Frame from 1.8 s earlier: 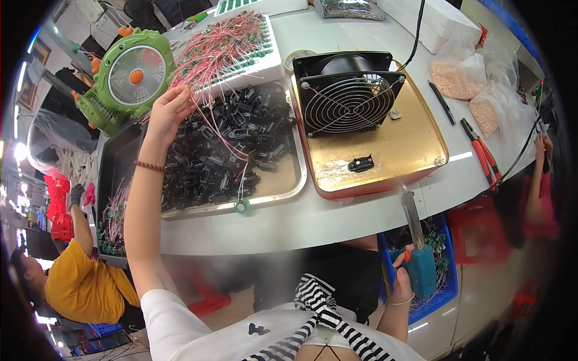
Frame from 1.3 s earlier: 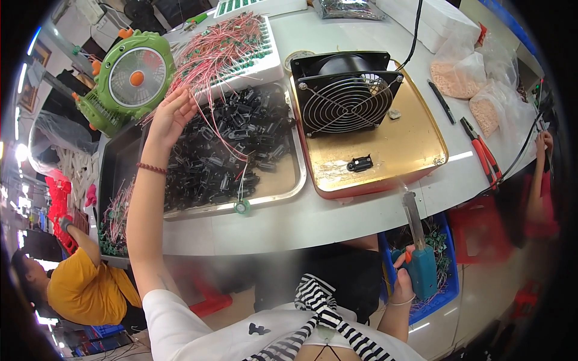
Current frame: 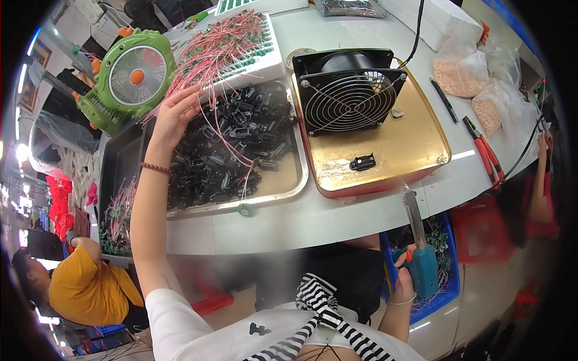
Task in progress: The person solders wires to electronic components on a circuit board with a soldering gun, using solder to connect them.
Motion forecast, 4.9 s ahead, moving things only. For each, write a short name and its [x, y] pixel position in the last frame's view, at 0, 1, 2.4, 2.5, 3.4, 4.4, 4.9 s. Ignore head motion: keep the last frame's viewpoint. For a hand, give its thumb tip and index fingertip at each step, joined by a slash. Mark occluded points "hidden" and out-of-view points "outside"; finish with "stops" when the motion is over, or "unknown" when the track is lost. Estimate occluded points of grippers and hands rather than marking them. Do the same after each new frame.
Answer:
left hand: [193, 97]/[198, 87] [184, 92]/[184, 90] [206, 91]/[212, 87] [204, 90]/[210, 84] [203, 100]/[205, 91] [192, 99]/[195, 92] [191, 103]/[194, 96]

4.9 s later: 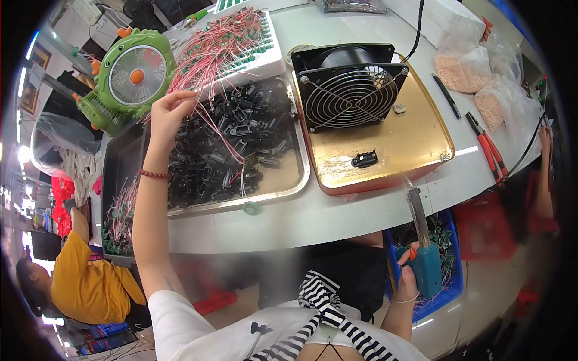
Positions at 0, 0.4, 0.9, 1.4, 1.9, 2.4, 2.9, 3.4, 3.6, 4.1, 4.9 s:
small green circuit board with red and white wires: [249, 162] [245, 157] [246, 155] [254, 159] [254, 160] [255, 160] [247, 157] [243, 148] [244, 147] [248, 147] [250, 148]
left hand: [191, 101]/[194, 94] [189, 96]/[191, 92] [192, 94]/[192, 91] [190, 92]/[192, 87] [192, 93]/[189, 87] [200, 95]/[201, 83] [193, 91]/[192, 80] [190, 72]/[189, 61] [200, 74]/[195, 59] [204, 80]/[202, 68] [200, 79]/[206, 73]

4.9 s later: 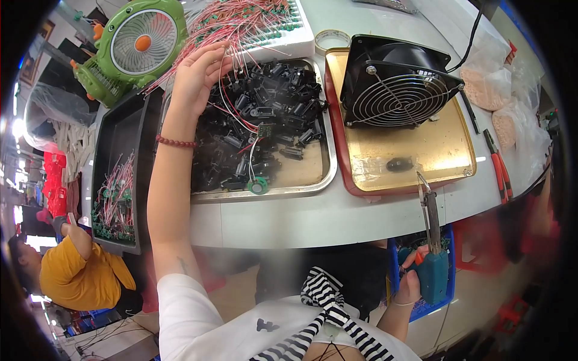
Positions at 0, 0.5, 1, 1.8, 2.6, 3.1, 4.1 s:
small green circuit board with red and white wires: [265, 131] [265, 131] [266, 130] [267, 130] [267, 129] [267, 128] [268, 144]
left hand: [218, 49]/[224, 44] [219, 51]/[227, 45] [222, 53]/[229, 49] [225, 53]/[230, 48] [222, 50]/[228, 44] [213, 50]/[220, 42] [275, 153]/[262, 141]

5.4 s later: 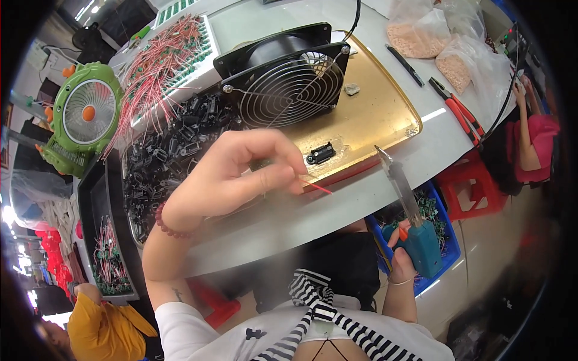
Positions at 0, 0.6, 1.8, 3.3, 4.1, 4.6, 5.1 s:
small green circuit board with red and white wires: [262, 165] [275, 161] hidden hidden hidden hidden hidden
left hand: [294, 173]/[297, 174] [287, 167]/[286, 161] [305, 151]/[304, 149] [310, 150]/[308, 147] [310, 152]/[310, 147] [313, 162]/[310, 154] [298, 172]/[298, 165]
right hand: [398, 252]/[403, 223] [392, 255]/[398, 224] [382, 254]/[388, 237] [380, 258]/[390, 240] [381, 260]/[400, 228] [385, 259]/[401, 229] [388, 260]/[403, 229]

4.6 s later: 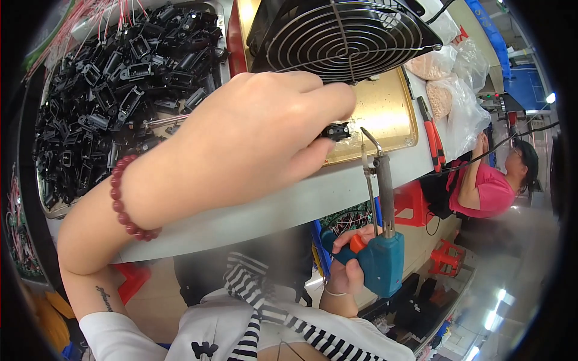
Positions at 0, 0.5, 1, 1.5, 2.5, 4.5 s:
teal soldering gun: [387, 237] [388, 239] [376, 240] [372, 238] [377, 238] [376, 240]
left hand: [313, 138]/[315, 127] [291, 144]/[300, 137] [293, 131]/[294, 129] [292, 133]/[297, 129] [289, 133]/[293, 129] [295, 136]/[301, 130]
right hand: [349, 260]/[364, 230] [357, 263]/[366, 231] [345, 258]/[349, 243] [338, 258]/[343, 246] [347, 260]/[353, 232] [343, 259]/[358, 226]

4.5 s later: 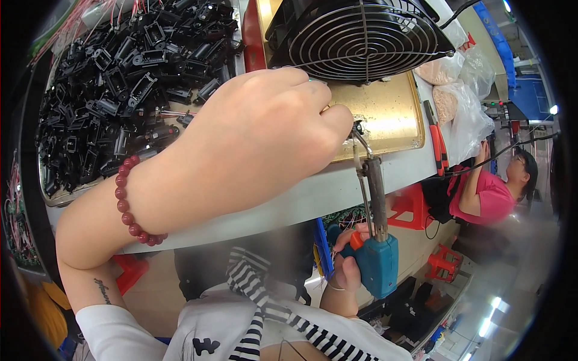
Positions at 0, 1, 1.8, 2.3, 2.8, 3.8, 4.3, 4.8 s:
right hand: [346, 257]/[361, 225] [348, 257]/[350, 238] [351, 259]/[362, 227] [348, 260]/[361, 232] [348, 257]/[358, 225] [350, 261]/[364, 222] stops

